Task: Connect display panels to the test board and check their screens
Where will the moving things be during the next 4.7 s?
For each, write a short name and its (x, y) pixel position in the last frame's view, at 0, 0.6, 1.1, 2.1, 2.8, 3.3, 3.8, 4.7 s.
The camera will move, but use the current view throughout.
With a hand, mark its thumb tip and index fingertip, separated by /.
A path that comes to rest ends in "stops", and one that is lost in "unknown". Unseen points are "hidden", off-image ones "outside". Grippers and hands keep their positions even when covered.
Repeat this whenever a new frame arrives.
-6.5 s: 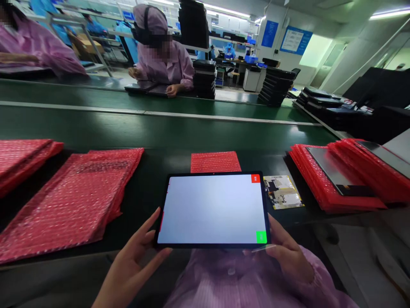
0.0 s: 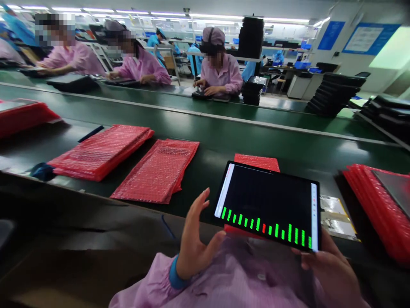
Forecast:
tablet display panel: (268, 206) (270, 176) (261, 195) (259, 206) (258, 207) (257, 207) (259, 208) (252, 203)
left hand: (218, 231)/(202, 199) (262, 257)/(286, 273) (254, 218)/(257, 201) (222, 194)/(220, 189) (223, 193)/(221, 190) (224, 193)/(221, 190) (227, 191)/(222, 182) (225, 191)/(226, 188)
right hand: (314, 252)/(310, 225) (315, 224)/(315, 201) (300, 239)/(298, 214) (296, 255)/(290, 223) (296, 255)/(290, 223) (297, 255)/(297, 227) (301, 258)/(299, 228) (282, 225)/(271, 214)

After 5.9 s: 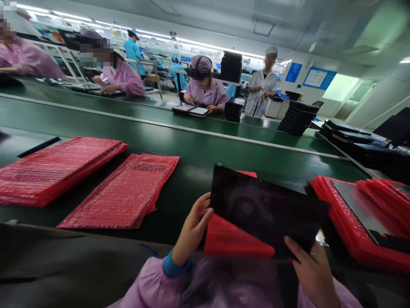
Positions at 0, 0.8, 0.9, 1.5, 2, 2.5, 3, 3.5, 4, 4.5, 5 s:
tablet display panel: (266, 210) (236, 200) (237, 195) (237, 195) (238, 207) (241, 205) stops
orange test board flex cable: hidden (251, 201) (251, 197) (251, 199) (258, 202) (256, 206) (256, 201) (253, 203) (246, 204) (271, 234) (309, 239)
spare orange flex cable: hidden hidden hidden hidden (274, 154) (274, 154) (282, 176) (286, 193) stops
left hand: (215, 212)/(213, 198) (233, 212)/(235, 197) (234, 209)/(236, 195) (243, 199)/(239, 204) (241, 203)/(239, 208) (239, 209)/(237, 207) (236, 207)/(239, 202) (232, 199)/(240, 193) (232, 199)/(231, 195) (259, 233)/(266, 224) (214, 212)/(210, 203)

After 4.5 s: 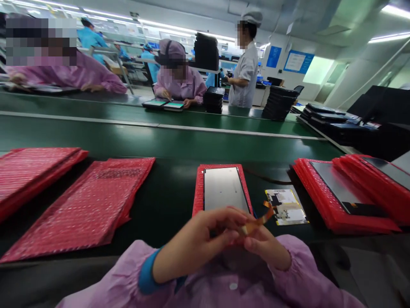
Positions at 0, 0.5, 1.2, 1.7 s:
orange test board flex cable: (256, 223) (293, 221) stops
left hand: (235, 230)/(244, 219) (195, 212)/(192, 203) (199, 219)/(196, 205) (200, 219)/(197, 205)
right hand: (244, 244)/(230, 212) (256, 208)/(252, 194) (218, 207)/(229, 218) (219, 208)/(229, 222)

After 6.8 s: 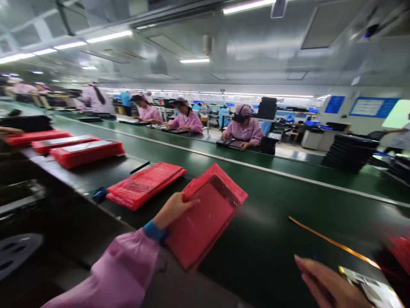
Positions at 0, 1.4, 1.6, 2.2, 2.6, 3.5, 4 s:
tablet display panel: (204, 218) (282, 296) (290, 290) (401, 278) (277, 255) (270, 254) (277, 252)
red bubble-wrap sleeve: (205, 216) (283, 292) (286, 285) (248, 237) (254, 244) (268, 259) (277, 259)
left hand: (204, 201)/(197, 204) (243, 269)/(241, 262) (241, 258)/(240, 248) (232, 234)/(228, 235) unknown

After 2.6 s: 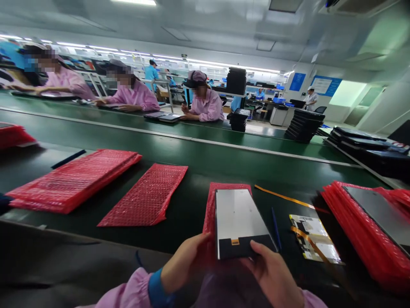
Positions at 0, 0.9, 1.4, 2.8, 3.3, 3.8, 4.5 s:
red bubble-wrap sleeve: (220, 218) (233, 227) (241, 225) stops
orange test board flex cable: (314, 246) (314, 246) (335, 249) (248, 218) (245, 217) (245, 216) (249, 218)
right hand: (250, 241)/(250, 239) (270, 255)/(262, 258) (315, 236)/(310, 226) (238, 247)/(237, 247) (235, 250)/(234, 250) stops

